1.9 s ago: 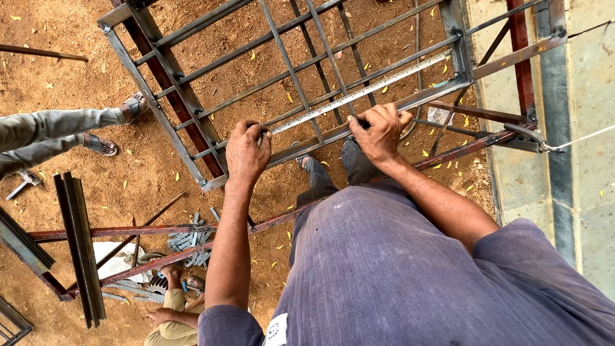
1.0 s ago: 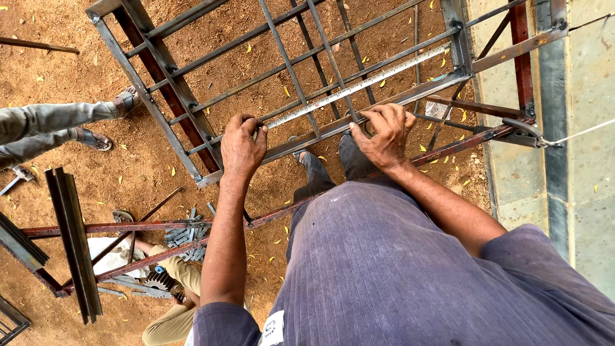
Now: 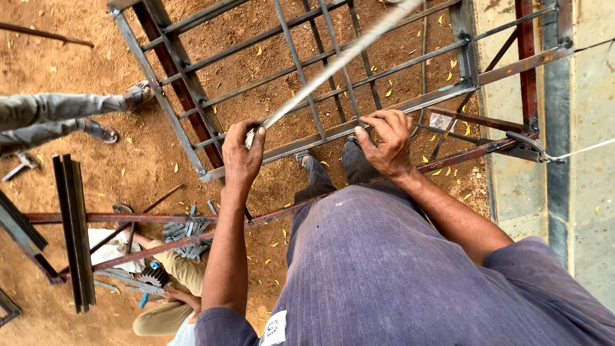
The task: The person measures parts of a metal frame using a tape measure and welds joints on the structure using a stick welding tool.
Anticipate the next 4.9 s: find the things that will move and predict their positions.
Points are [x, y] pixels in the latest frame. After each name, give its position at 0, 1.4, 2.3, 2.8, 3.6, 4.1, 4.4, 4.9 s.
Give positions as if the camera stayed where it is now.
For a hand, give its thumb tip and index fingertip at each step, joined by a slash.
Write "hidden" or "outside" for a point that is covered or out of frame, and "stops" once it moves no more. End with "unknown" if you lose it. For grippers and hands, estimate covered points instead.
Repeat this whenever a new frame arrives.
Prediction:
tape measure: [253, 136] [359, 102] [352, 99] stops
left hand: [262, 132]/[257, 128] [314, 130]/[301, 128] [309, 127]/[306, 128] [308, 130]/[306, 131] [308, 131]/[307, 133] [309, 130]/[309, 134] [311, 130]/[311, 134] [310, 128]/[309, 128]
right hand: [357, 131]/[364, 120] [357, 111]/[357, 100] [349, 110]/[347, 100] stops

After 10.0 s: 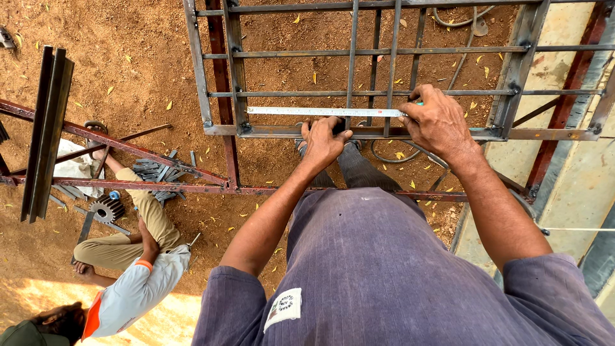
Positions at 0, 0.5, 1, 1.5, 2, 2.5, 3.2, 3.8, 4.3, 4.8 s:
tape measure: [410, 111] [411, 111] [411, 111] [413, 110] [415, 109] [418, 108] [338, 135] hidden hidden [435, 164]
left hand: [350, 134]/[344, 128] [349, 133]/[344, 128] [352, 136]/[344, 126] [352, 137]/[346, 131] [353, 136]/[344, 125] [353, 133]/[345, 120] [350, 91]/[353, 107] [369, 18]/[351, 7] [366, 5]/[353, 14] [414, 131]/[411, 124]
right hand: [403, 122]/[403, 111] [402, 122]/[403, 111] [403, 121]/[404, 111] [404, 120]/[404, 110] [409, 119]/[407, 109] [409, 117]/[408, 107] [371, 154]/[380, 124] [521, 186]/[523, 201] [513, 194]/[511, 196] [412, 164]/[426, 144]

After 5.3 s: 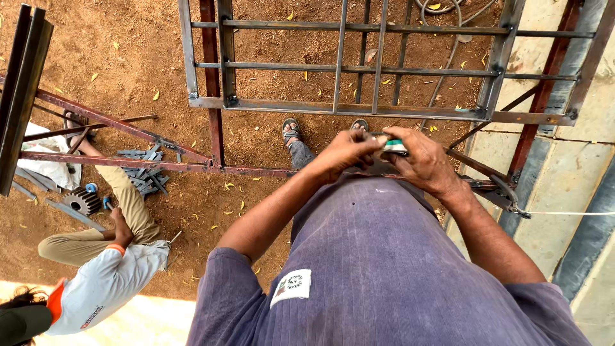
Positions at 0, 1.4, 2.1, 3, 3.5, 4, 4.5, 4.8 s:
tape measure: [392, 146] [442, 111] [438, 108] [441, 104] [435, 100] hidden hidden hidden
welding electrode holder with rod: [498, 195] [498, 195] [498, 195] [498, 195] [498, 195] [498, 195] [493, 188] [542, 197]
dark welding glasses: hidden hidden hidden hidden [346, 57] [292, 79] [297, 33] [300, 7]
left hand: [382, 141]/[375, 148] [345, 44]/[339, 51] [344, 44]/[339, 49] [344, 45]/[339, 49] [365, 53]/[353, 47] [324, 30]/[314, 44] [334, 26]/[319, 23] [314, 28]/[306, 16]
right hand: [389, 157]/[389, 130] [439, 117]/[432, 110] [439, 114]/[430, 109] [430, 119]/[430, 106] [435, 90]/[448, 68] [475, 185]/[475, 197] [486, 167]/[492, 189] [518, 180]/[536, 195]

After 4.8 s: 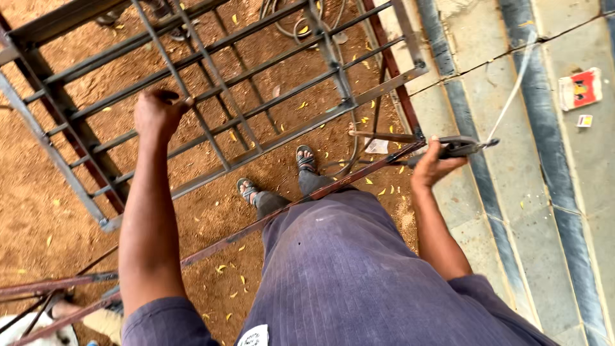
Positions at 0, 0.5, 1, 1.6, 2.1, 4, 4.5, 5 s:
welding electrode holder with rod: [455, 147] [469, 177] [457, 192] [463, 208] [438, 213] [348, 219] [354, 217] [356, 217]
dark welding glasses: [167, 96] [173, 99] [174, 98] [157, 125] [159, 125] [156, 130] hidden hidden
left hand: [189, 105]/[178, 99] [194, 108]/[185, 104] [191, 104]/[184, 101] [205, 83]/[195, 81] [204, 78]/[192, 85] [204, 85]/[192, 88] unknown
right hand: [434, 139]/[459, 144] [433, 179]/[497, 157] [428, 193]/[493, 174] [446, 210]/[501, 193] [422, 219]/[455, 193] [361, 238]/[350, 181] stops

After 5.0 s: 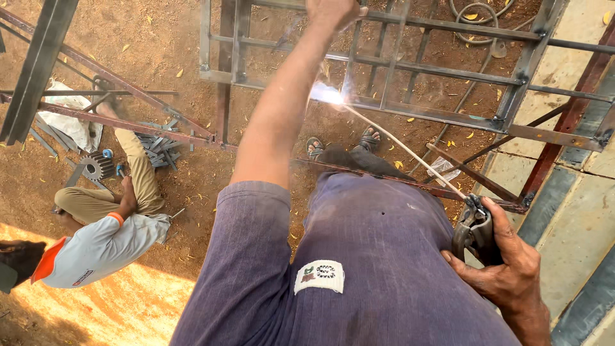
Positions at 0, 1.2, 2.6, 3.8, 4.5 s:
welding electrode holder with rod: [478, 232] [549, 224] [526, 207] stops
left hand: [367, 12]/[352, 7] [364, 12]/[354, 3] [411, 163]/[443, 88] [307, 79]/[297, 72] [318, 76]/[307, 73]
right hand: [445, 252]/[487, 198] [531, 210]/[567, 223] [423, 140]/[416, 129] [478, 102]/[476, 102] [394, 112]/[404, 109]

